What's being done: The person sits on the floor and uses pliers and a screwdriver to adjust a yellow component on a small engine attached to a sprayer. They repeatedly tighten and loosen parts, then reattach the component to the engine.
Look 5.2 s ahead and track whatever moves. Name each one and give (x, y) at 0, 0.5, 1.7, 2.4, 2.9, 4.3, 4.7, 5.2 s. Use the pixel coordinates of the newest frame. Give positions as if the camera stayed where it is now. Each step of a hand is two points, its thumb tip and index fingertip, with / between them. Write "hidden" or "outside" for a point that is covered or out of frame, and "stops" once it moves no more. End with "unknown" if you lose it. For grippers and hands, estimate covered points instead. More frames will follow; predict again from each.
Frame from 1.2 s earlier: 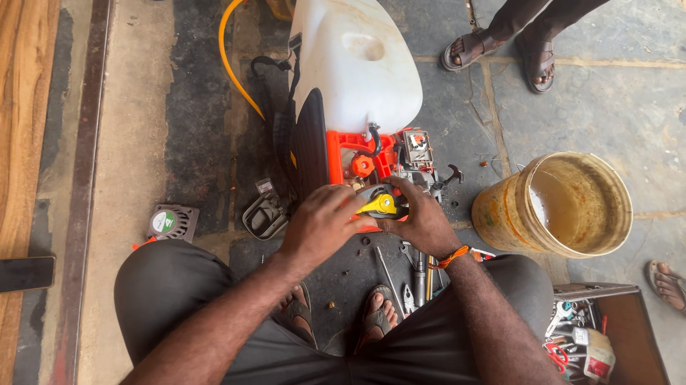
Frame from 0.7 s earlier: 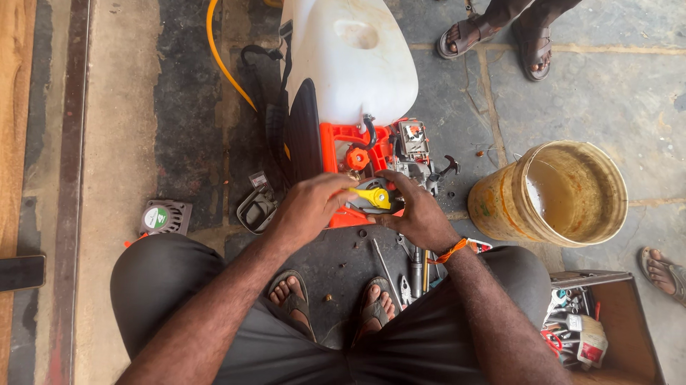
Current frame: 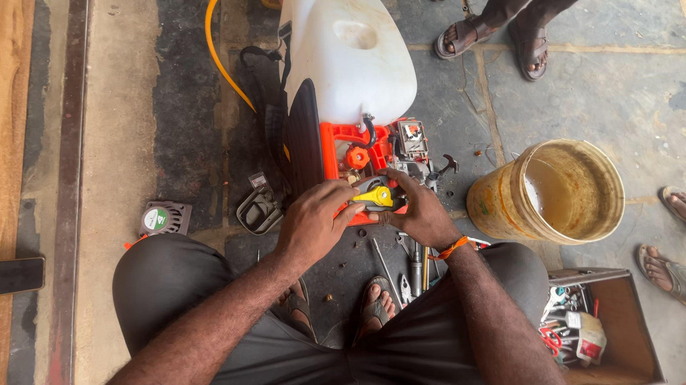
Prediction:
black throttle control with yellow lever: (378, 196) (373, 193) (374, 191) (366, 186) (363, 186) (362, 196) (368, 194) (345, 192)
left hand: (361, 210)/(354, 193) (353, 184)/(355, 172) (362, 203)/(357, 167) (358, 180)/(347, 165) (359, 181)/(349, 170) (358, 203)/(367, 164) (359, 209)/(371, 167) (329, 180)/(338, 173)
right hand: (370, 222)/(385, 171) (370, 218)/(382, 169) (379, 220)/(391, 167) (389, 201)/(389, 185) (395, 203)/(394, 184) (395, 207)/(391, 191) (395, 202)/(392, 193) (378, 204)/(376, 196)

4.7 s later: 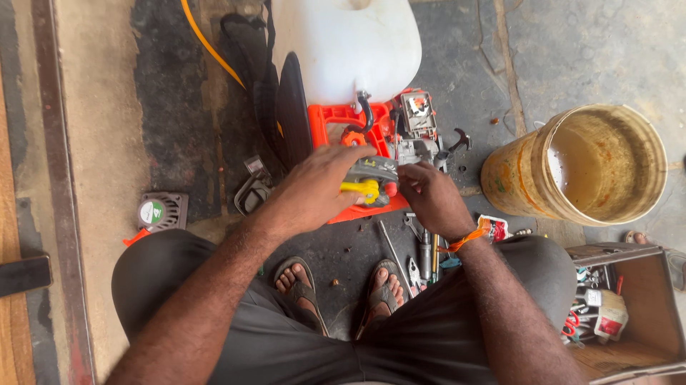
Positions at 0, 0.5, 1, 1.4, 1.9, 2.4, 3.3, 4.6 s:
black throttle control with yellow lever: (370, 180) (344, 179) (336, 190) (337, 193) (331, 181) (345, 172) (353, 152) (301, 135)
left hand: (360, 199)/(370, 151) (326, 168)/(335, 160) (312, 180)/(319, 176) (311, 178)/(315, 175) (313, 161)/(300, 139) (351, 166)/(331, 147) (355, 128)/(342, 129) (287, 122)/(292, 125)
right hand: (400, 185)/(397, 174) (381, 190)/(380, 181) (381, 200)/(378, 193) (373, 197)/(378, 196) (366, 187)/(372, 187) (379, 182)/(384, 180) (385, 179)/(394, 162) (438, 305)/(437, 301)

